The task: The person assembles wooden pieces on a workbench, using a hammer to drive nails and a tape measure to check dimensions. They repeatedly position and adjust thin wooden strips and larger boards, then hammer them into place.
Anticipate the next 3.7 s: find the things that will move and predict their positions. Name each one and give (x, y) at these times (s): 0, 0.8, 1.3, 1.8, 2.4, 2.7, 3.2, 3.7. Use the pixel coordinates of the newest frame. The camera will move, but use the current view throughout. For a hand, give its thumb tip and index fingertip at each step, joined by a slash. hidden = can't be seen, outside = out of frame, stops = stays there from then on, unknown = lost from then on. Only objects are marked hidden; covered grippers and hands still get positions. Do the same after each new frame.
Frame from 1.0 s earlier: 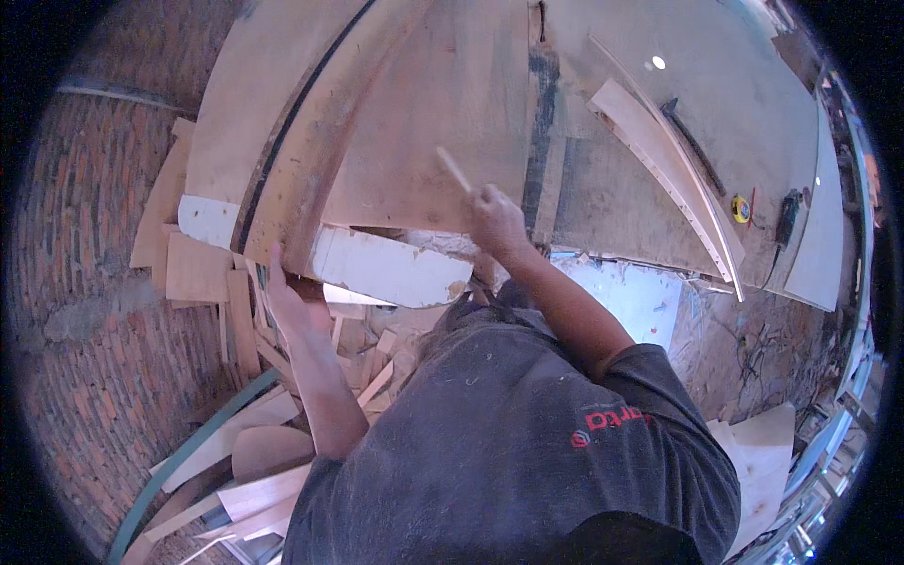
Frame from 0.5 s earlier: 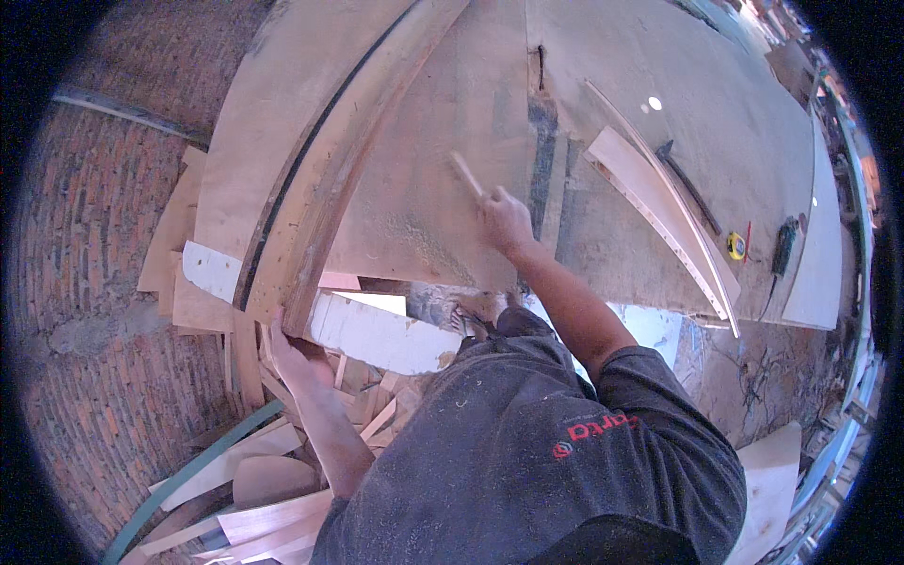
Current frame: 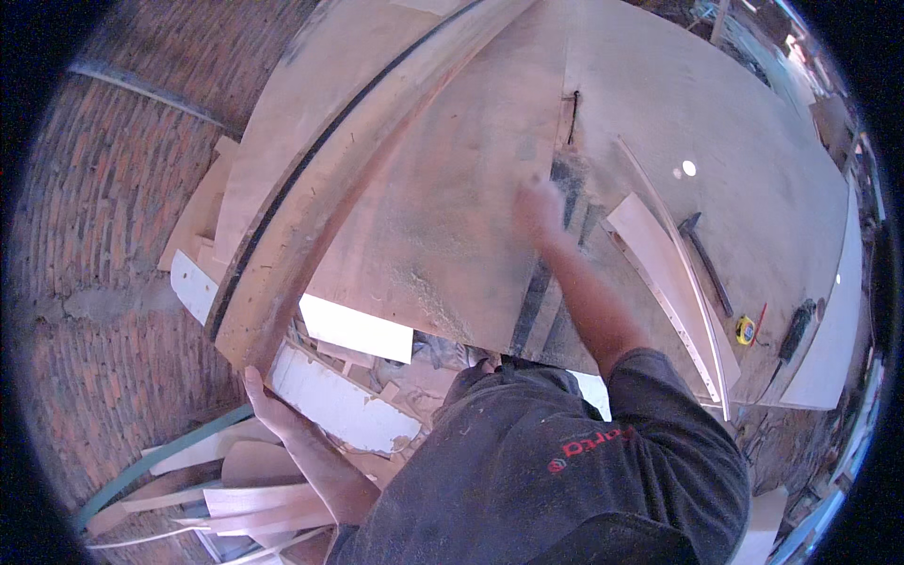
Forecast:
long wooden beam with white crosspiece: (343, 172) (297, 249) (303, 233) (317, 153) (336, 120) (335, 132) (326, 147) (359, 182)
short flat wooden stick: (500, 224) (546, 221) (486, 272) (541, 163) (454, 103) (535, 103) (350, 309) (591, 277)
left hand: (244, 368)/(253, 345) (283, 362)/(264, 340) (291, 351)/(270, 326) (248, 334)/(237, 321) (218, 395)/(195, 387) (214, 387)/(202, 371) (228, 356)/(229, 332) (302, 333)/(316, 326)
right hand: (522, 193)/(528, 191) (546, 251)/(548, 248) (486, 290)/(493, 285) (526, 191)/(534, 193) (476, 128)/(473, 125) (530, 133)/(535, 132) (384, 309)/(380, 304) (602, 302)/(610, 292)

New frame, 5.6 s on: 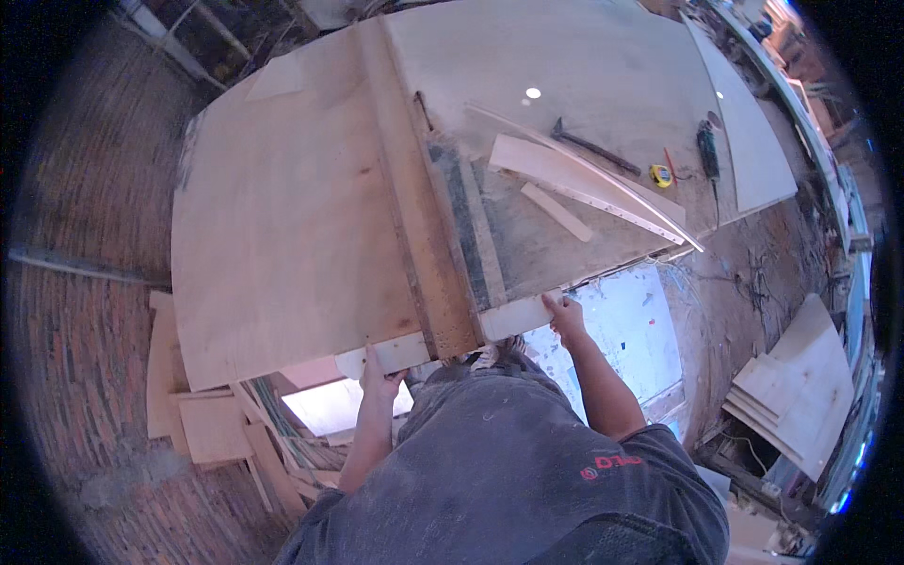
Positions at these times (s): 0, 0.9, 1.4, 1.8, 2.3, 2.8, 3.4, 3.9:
long wooden beam with white crosspiece: (414, 198) (413, 165) (413, 165) (413, 165) (413, 165) (413, 165) (413, 165) hidden
left hand: (367, 343)/(377, 345) (406, 381)/(402, 390) (436, 360)/(431, 358) (432, 315)/(430, 306) outside (730, 520)/(726, 513) (653, 347)/(650, 338) (644, 312)/(640, 307)
right hand: (543, 294)/(548, 307) (569, 331)/(576, 332) (588, 344)/(592, 346) (572, 338)/(573, 336) (570, 402)/(573, 402) (570, 423)/(570, 423) (723, 481)/(725, 476) unknown

